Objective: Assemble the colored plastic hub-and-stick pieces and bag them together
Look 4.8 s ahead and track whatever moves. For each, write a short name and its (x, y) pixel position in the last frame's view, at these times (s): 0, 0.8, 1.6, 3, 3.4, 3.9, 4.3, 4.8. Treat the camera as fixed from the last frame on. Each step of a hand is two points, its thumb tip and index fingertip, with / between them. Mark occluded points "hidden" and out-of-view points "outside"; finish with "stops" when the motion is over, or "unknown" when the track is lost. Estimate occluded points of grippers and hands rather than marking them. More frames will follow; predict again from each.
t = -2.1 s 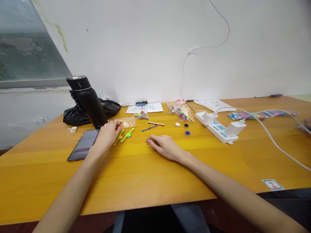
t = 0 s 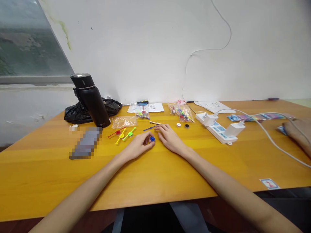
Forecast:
blue round plastic hub: (152, 138) (152, 137) (148, 134) (150, 132) (147, 129) (150, 130) (161, 115) (162, 116)
blue plastic stick: (150, 128) (154, 131) (158, 124) (148, 131) (146, 129) (150, 130) (161, 115) (163, 116)
left hand: (156, 143)/(155, 141) (157, 141)/(157, 136) (150, 136)/(153, 131) (153, 134)/(153, 131) (150, 130)/(149, 125) (150, 130)/(149, 127) (148, 131)/(149, 130) (149, 134)/(152, 135)
right hand: (159, 133)/(154, 131) (161, 132)/(158, 132) (161, 125)/(160, 129) (153, 135)/(154, 137) (152, 136)/(153, 140) (151, 140)/(151, 147) (161, 124)/(157, 129) (160, 126)/(156, 130)

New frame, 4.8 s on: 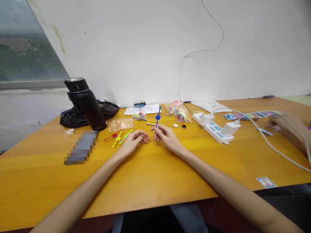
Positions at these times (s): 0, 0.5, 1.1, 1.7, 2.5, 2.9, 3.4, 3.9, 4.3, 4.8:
blue round plastic hub: (158, 117) (156, 118) (150, 130) (153, 133) (137, 121) (125, 124) (122, 131) stops
blue plastic stick: (158, 117) (156, 118) (150, 131) (153, 133) (137, 121) (125, 124) (123, 131) (128, 129) (120, 132) (120, 132)
white round plastic hub: (175, 126) (175, 126) (175, 126) (175, 126) (175, 126) (175, 126) (175, 126) (175, 126) (175, 126) (164, 132)
left hand: (145, 136)/(148, 137) (145, 137)/(148, 137) (145, 133)/(147, 131) (148, 137)/(149, 135) (129, 126)/(132, 127) (115, 123)/(118, 126) (115, 126)/(114, 127) (124, 126)/(124, 128) (143, 140)/(139, 144) (143, 139)/(139, 143)
right hand: (155, 128)/(151, 132) (154, 130)/(151, 134) (148, 141)/(149, 146) (148, 145)/(148, 150) (148, 147)/(148, 151) (148, 147)/(148, 151) (149, 148)/(148, 151) (149, 147)/(148, 151) (153, 141)/(151, 144) (174, 129)/(170, 127)

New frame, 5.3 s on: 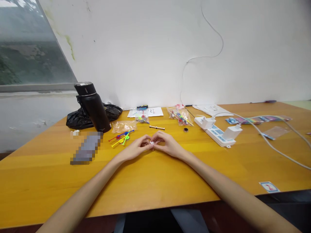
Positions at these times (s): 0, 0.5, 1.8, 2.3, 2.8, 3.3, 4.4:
white round plastic hub: (152, 143) (152, 142) (152, 143) (152, 143) (153, 141) (152, 142) (151, 136)
black plastic stick: (157, 127) (157, 127) (164, 133) (163, 134) (166, 136) (163, 135) (156, 134)
left hand: (154, 145)/(155, 143) (153, 142)/(154, 143) (154, 143)/(154, 144) (154, 143)/(154, 144) (154, 143)/(154, 143) (154, 142)/(154, 143) (151, 137)/(153, 134)
right hand: (152, 145)/(152, 142) (157, 136)/(154, 136) (167, 133)/(167, 134) (165, 134)/(165, 135) (168, 136)/(168, 137) (165, 135)/(165, 137) (158, 135)/(158, 135)

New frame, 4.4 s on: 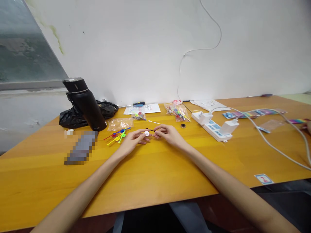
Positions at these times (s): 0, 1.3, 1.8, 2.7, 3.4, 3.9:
black plastic stick: (153, 131) (146, 135) stops
right hand: (155, 132)/(154, 132) (150, 138)/(150, 136) (150, 136)/(152, 135) (149, 137)/(149, 134) (149, 138)/(151, 140) (149, 135)/(148, 136)

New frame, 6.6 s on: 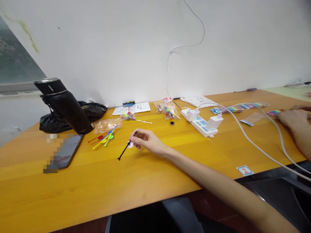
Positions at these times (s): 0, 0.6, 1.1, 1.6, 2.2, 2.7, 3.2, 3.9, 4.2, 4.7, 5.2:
white round plastic hub: (130, 144) (130, 142) hidden hidden (135, 136) (135, 138) (133, 135) stops
black plastic stick: (128, 146) (130, 145) (136, 138) (137, 134) (133, 135) (135, 136) (150, 123) (152, 124) (153, 124) stops
white plastic stick: (145, 122) (145, 122) (145, 122) (145, 122) (145, 122) (145, 122) (145, 122) (142, 121) (137, 122) (130, 131) (131, 129)
right hand: (131, 140)/(131, 141) (133, 138)/(133, 140) (136, 131)/(138, 135) (134, 140)/(135, 131) (135, 135)/(134, 132) (137, 135)/(136, 135) (153, 125)/(152, 125) (146, 120)/(146, 120) (139, 124)/(140, 124) (135, 133)/(134, 133) (135, 131)/(134, 130)

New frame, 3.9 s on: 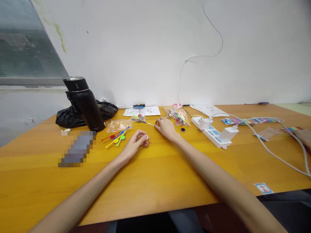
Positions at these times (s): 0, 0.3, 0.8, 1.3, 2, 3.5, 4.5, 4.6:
white round plastic hub: (147, 137) (147, 136) (146, 135) (147, 135) (147, 135) (146, 133) (142, 135) (141, 135)
white plastic stick: (153, 125) (150, 125) (144, 133) (145, 132) (146, 132) (146, 133) (142, 136) (141, 136)
left hand: (149, 136)/(147, 136) (148, 135)/(147, 134) (148, 136)/(147, 135) (148, 134)/(147, 134) (147, 135)/(145, 135) (145, 132)/(145, 129) (146, 133)/(147, 133) (143, 131)/(145, 134)
right hand: (157, 124)/(157, 124) (151, 127)/(152, 127) (149, 136)/(148, 136) (149, 135)/(148, 134) (150, 136)/(148, 138) (144, 141)/(142, 143) (145, 148)/(146, 149) (145, 148)/(146, 151)

